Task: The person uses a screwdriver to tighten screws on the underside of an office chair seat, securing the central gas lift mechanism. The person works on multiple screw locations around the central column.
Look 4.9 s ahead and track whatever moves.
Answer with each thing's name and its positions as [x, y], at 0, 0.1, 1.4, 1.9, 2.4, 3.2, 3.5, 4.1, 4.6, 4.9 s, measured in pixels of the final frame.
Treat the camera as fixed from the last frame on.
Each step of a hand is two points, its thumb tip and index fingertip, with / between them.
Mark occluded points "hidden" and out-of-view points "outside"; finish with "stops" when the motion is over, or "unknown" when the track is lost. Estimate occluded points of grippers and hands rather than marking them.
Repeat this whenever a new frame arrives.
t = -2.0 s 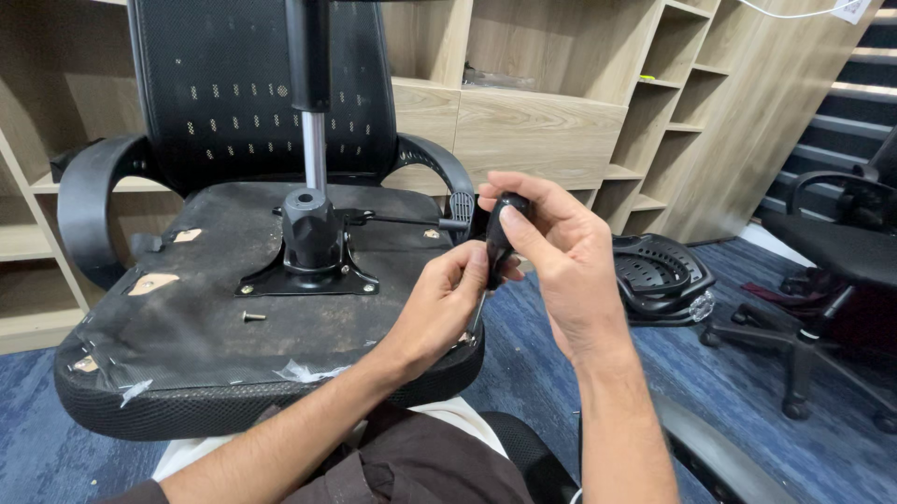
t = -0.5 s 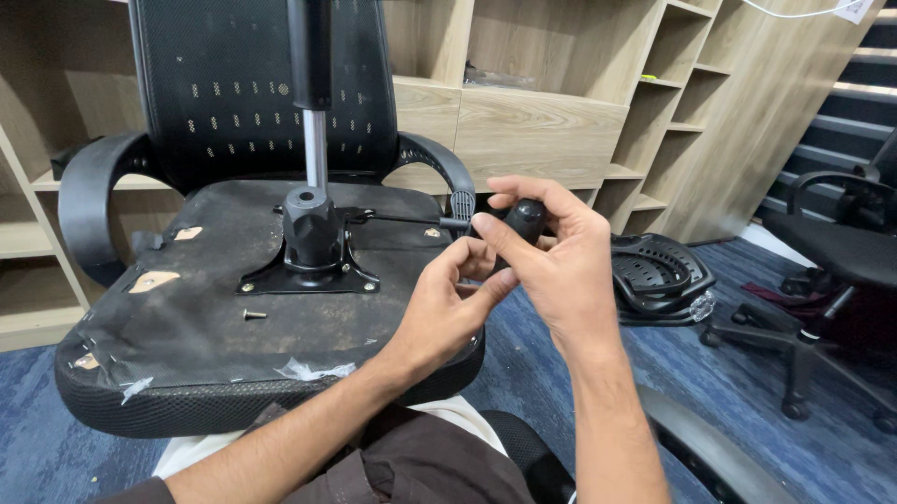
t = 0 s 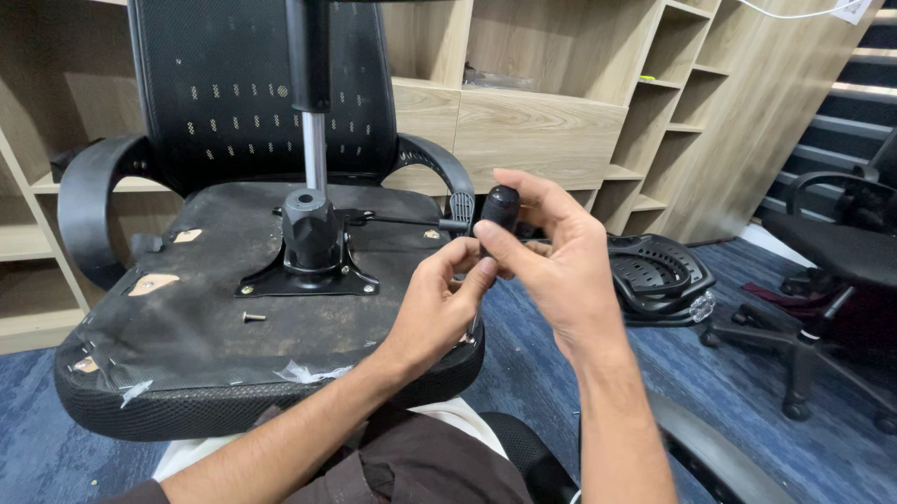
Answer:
right hand: [487, 229]/[497, 182] [499, 223]/[502, 179] [505, 214]/[504, 176] [503, 212]/[504, 174] [498, 213]/[500, 180] [504, 211]/[499, 180] [488, 217]/[495, 178] [508, 211]/[500, 182] stops

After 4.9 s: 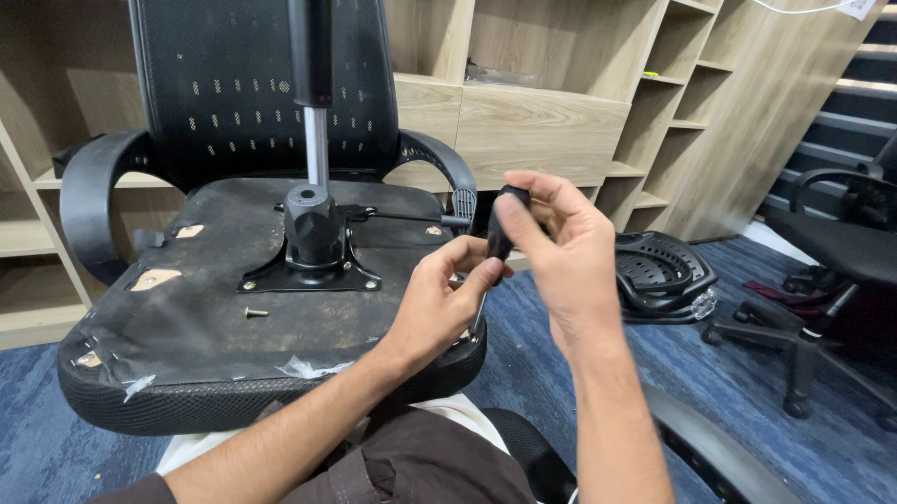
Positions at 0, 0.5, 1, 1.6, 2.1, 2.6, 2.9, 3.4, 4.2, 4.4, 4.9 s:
left hand: [498, 262]/[504, 258] [501, 260]/[506, 252] [492, 253]/[506, 252] [492, 253]/[509, 244] [496, 261]/[508, 248] [506, 270]/[502, 246] [502, 258]/[513, 240] [500, 258]/[504, 237] [507, 265]/[512, 241] [512, 275]/[494, 250] [509, 266]/[503, 248]
right hand: [505, 205]/[506, 182] [504, 203]/[520, 177] [524, 187]/[516, 175] [518, 196]/[517, 178] [513, 191]/[507, 171] [501, 203]/[507, 178] [511, 196]/[507, 171] [513, 198]/[512, 172] [517, 195]/[513, 170] [500, 204]/[506, 175] [504, 201]/[510, 172]

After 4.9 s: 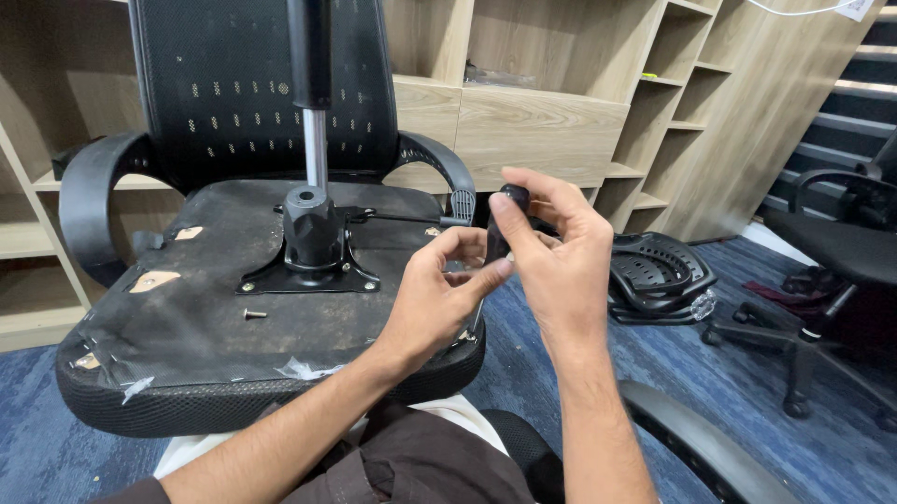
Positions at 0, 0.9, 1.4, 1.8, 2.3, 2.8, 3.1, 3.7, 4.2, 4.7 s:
right hand: [502, 202]/[508, 173] [518, 196]/[518, 169] [517, 195]/[511, 164] [506, 201]/[508, 172] [511, 199]/[503, 169] [510, 200]/[502, 165] [509, 202]/[500, 166] [489, 209]/[512, 179] [503, 202]/[506, 174] [521, 208]/[512, 178]

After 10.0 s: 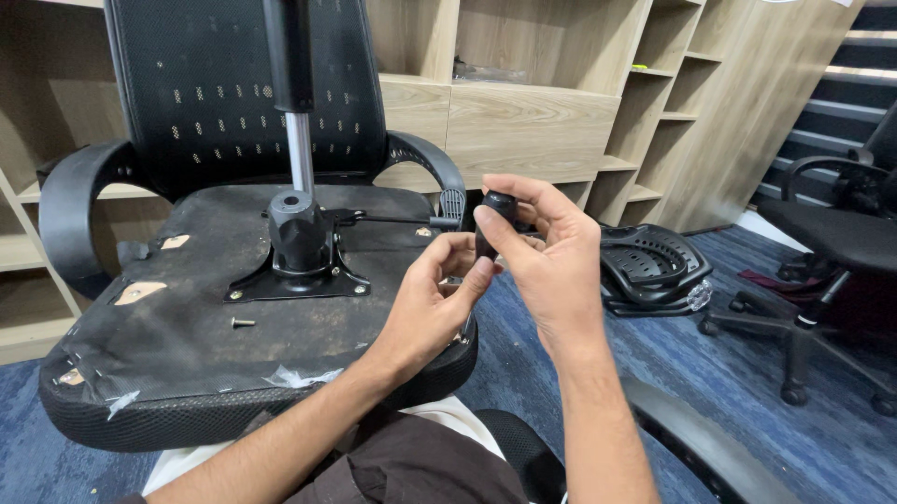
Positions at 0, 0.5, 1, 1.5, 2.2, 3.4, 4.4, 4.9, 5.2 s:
right hand: [482, 215]/[488, 181] [494, 206]/[487, 179] [483, 208]/[482, 178] [495, 204]/[484, 174] [482, 212]/[486, 177] [488, 202]/[496, 177] stops

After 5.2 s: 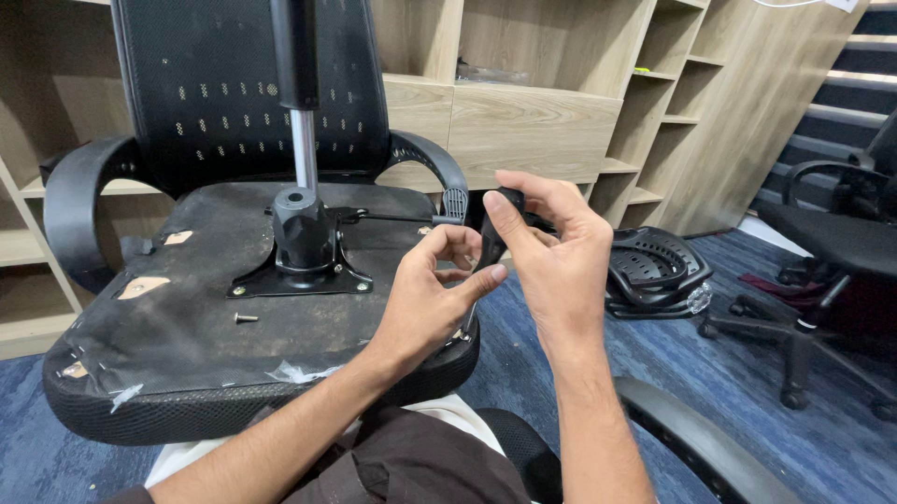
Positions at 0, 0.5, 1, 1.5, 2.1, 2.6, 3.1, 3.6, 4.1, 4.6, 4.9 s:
left hand: [501, 271]/[484, 247] [484, 257]/[485, 238] [486, 256]/[495, 243] [487, 258]/[497, 244] [500, 267]/[485, 250] [493, 262]/[488, 248] [492, 259]/[493, 244] [491, 255]/[503, 251] [486, 255]/[499, 256] stops
right hand: [494, 203]/[500, 178] [505, 195]/[504, 165] [513, 195]/[504, 169] [508, 192]/[499, 175] [486, 196]/[491, 171] [501, 195]/[503, 165] [502, 193]/[491, 166] [495, 206]/[484, 167] [497, 210]/[494, 172] [487, 212]/[490, 173] [485, 217]/[489, 180]

